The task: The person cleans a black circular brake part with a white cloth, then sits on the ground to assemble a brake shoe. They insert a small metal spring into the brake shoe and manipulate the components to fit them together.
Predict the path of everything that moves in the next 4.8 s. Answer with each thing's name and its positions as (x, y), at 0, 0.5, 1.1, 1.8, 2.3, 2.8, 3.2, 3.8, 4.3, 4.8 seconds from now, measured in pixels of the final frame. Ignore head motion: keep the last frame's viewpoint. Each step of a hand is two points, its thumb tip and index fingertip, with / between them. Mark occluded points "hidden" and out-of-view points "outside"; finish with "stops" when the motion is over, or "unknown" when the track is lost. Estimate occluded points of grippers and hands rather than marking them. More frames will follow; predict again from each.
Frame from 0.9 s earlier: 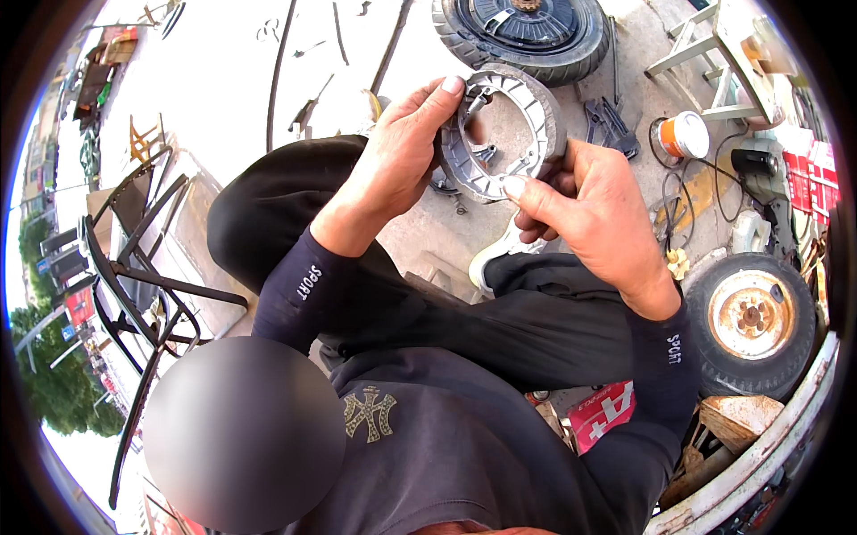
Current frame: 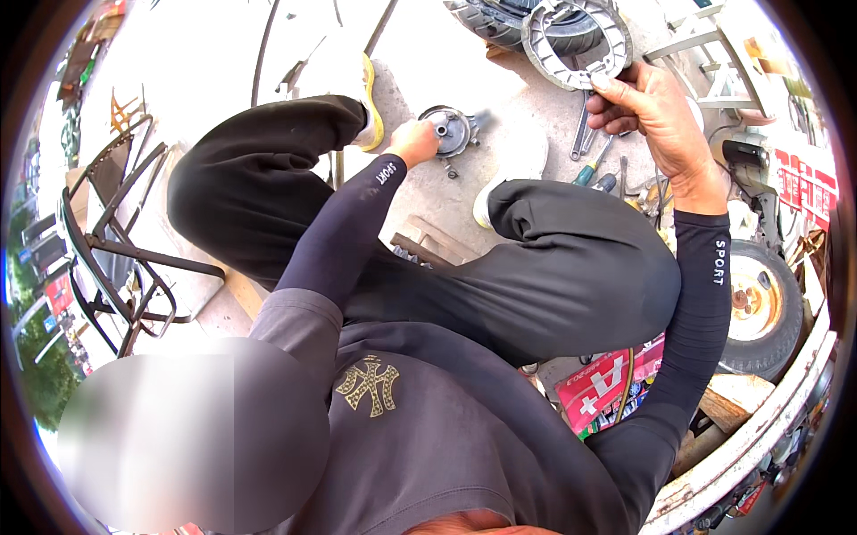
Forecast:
silver ring-shaped brake shoe assembly: (577, 40) (522, 79) (517, 98) (503, 103) (538, 55) (459, 58) (404, 75) (406, 82) (439, 80) (452, 119)
black circular brake backing plate with lever: (446, 131) (443, 137) (454, 123) (459, 116) (459, 116) (459, 116) (453, 132) (445, 128) (444, 105) (444, 105)
left hand: (439, 143)/(426, 139) (439, 159)/(425, 162) (465, 144)/(452, 158) (453, 87)/(446, 97) (536, 37)/(513, 48) (453, 53)/(458, 64) (395, 72)/(402, 79) (398, 79)/(403, 87) (433, 76)/(440, 84) (438, 108)/(440, 114)
right hand: (601, 77)/(591, 84) (537, 100)/(533, 109) (526, 117)/(521, 126) (518, 120)/(516, 129) (582, 55)/(578, 54) (510, 50)/(497, 59) (477, 164)/(479, 164) (469, 160)/(472, 161) (465, 76)/(461, 75) (468, 118)/(470, 111)

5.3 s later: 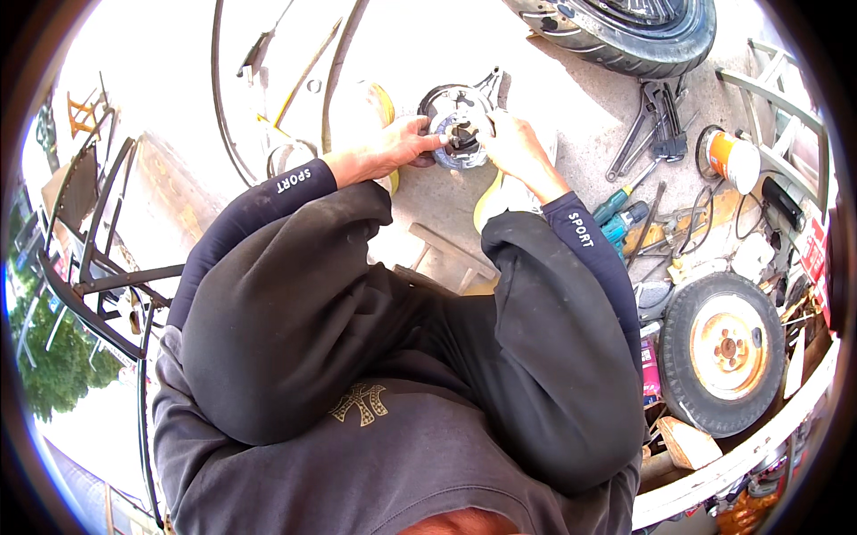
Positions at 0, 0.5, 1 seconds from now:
right hand: (481, 132)/(489, 127) (485, 124)/(488, 114) (478, 119)/(491, 105)

